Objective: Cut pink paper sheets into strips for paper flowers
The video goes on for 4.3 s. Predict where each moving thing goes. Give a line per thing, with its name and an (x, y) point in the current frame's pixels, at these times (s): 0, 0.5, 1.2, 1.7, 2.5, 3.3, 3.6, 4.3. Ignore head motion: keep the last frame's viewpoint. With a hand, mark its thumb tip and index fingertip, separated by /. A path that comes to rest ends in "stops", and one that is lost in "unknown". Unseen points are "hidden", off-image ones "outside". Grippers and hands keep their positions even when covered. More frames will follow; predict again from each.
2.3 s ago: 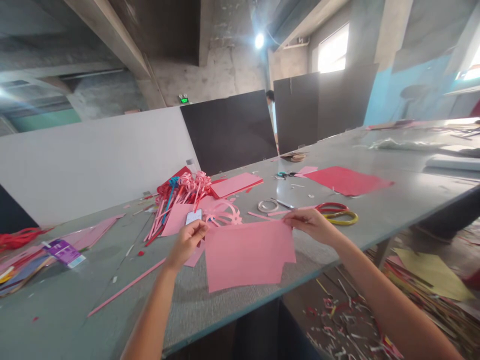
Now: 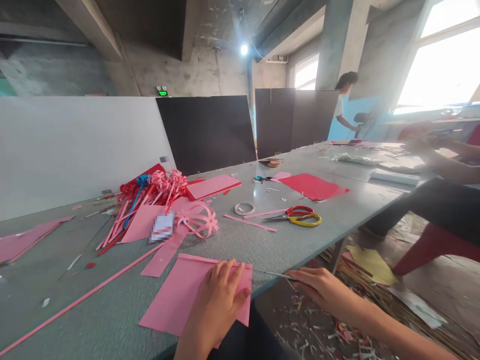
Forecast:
metal craft knife: (283, 276) (279, 285) (267, 283) (269, 289) (264, 281) (267, 279) stops
left hand: (247, 289)/(243, 267) (243, 290)/(240, 268) (250, 292)/(244, 270) (246, 303)/(239, 275) (248, 305)/(242, 277) unknown
right hand: (295, 284)/(284, 284) (301, 292)/(278, 286) (289, 289)/(270, 286) (288, 294)/(270, 290) (281, 288)/(266, 281) (287, 282)/(273, 279) (287, 279)/(273, 277) (285, 279)/(270, 275)

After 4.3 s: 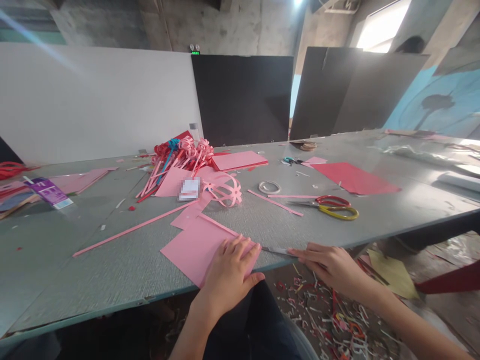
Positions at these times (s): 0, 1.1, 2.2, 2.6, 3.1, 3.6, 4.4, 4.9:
pink paper sheet with folded edge: hidden (204, 259) (205, 260) (205, 260) (205, 258) (229, 268) stops
metal craft knife: (283, 251) (278, 265) (270, 258) (263, 251) (253, 245) (278, 254) (277, 253) (274, 250)
right hand: (304, 258)/(288, 251) (293, 270)/(279, 266) (282, 259)/(269, 255) (274, 255)/(264, 252) (265, 250)/(254, 246) (289, 255)/(276, 252) (291, 255)/(278, 251) (287, 251)/(275, 248)

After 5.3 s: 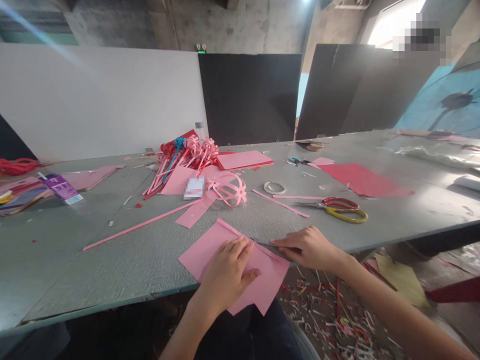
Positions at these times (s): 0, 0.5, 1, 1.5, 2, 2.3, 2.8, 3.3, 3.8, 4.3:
metal craft knife: (271, 245) (261, 237) stops
pink looped paper flower: (229, 190) (229, 190) (229, 190) (229, 190) (229, 190) (229, 190) (228, 190) (224, 193) (223, 190) (220, 193)
left hand: (260, 271)/(256, 245) (260, 271)/(257, 245) (260, 272)/(256, 245) (254, 267)/(252, 245) (250, 262)/(252, 245) (240, 249)/(239, 229) (220, 204)/(221, 198) (217, 206)/(215, 203) (218, 208)/(218, 205) (228, 220)/(220, 204)
right hand: (283, 247)/(272, 245) (271, 240)/(260, 238) (267, 239)/(256, 236) stops

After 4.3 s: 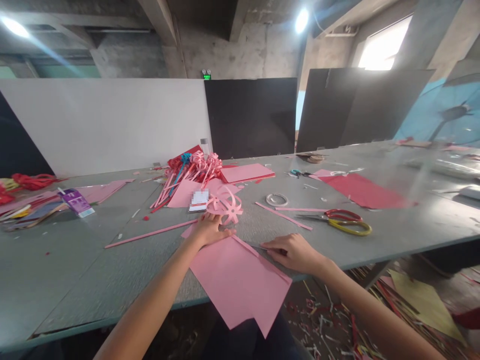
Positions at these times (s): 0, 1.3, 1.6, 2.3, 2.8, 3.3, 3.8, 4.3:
pink paper sheet with folded edge: (240, 280) (240, 278) (238, 280) (242, 271) (245, 264) stops
metal craft knife: (263, 247) (264, 253) (263, 250) (259, 232) (263, 232) (262, 235) stops
pink looped paper flower: (225, 206) (214, 212) (214, 211) (214, 209) stops
right hand: (272, 251)/(261, 248) (271, 252)/(260, 248) (270, 251)/(259, 248) (262, 234)/(259, 233) (266, 232)/(261, 230) (265, 237)/(254, 236) stops

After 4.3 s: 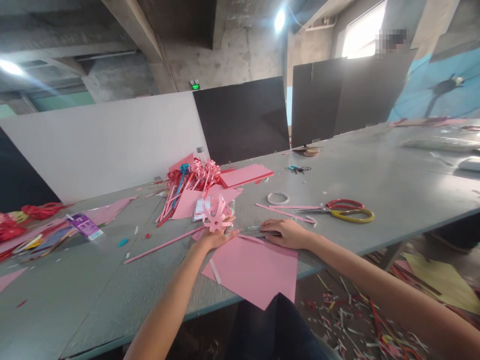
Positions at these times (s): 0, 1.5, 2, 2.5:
right hand: (268, 237)/(259, 233) (311, 215)/(302, 214) unknown

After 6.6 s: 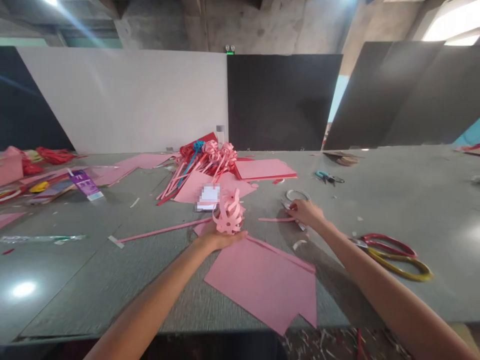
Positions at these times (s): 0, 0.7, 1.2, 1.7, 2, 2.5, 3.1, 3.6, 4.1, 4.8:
metal craft knife: (295, 216) (288, 199) (282, 226) (266, 249) (264, 248) (272, 201) (301, 198) (290, 215) (293, 189) (274, 206)
pink looped paper flower: (229, 213) (237, 215) (241, 208) (243, 219) (243, 218) (251, 198) (259, 215) (259, 215) (268, 186) (270, 185)
white tape roll: (297, 196) (297, 196) (297, 196) (297, 196) (297, 196) (297, 196) (295, 195) (260, 201) (279, 188) (267, 199)
narrow pink paper strip: (277, 220) (287, 235) (245, 235) stops
right hand: (287, 211)/(291, 211) (288, 201)/(287, 201) (272, 225)/(265, 212) (258, 243)/(257, 245) (260, 241)/(259, 242) (271, 202)/(271, 201) (297, 201)/(300, 203) (281, 210)/(273, 209) (287, 190)/(285, 193) (280, 208)/(271, 205)

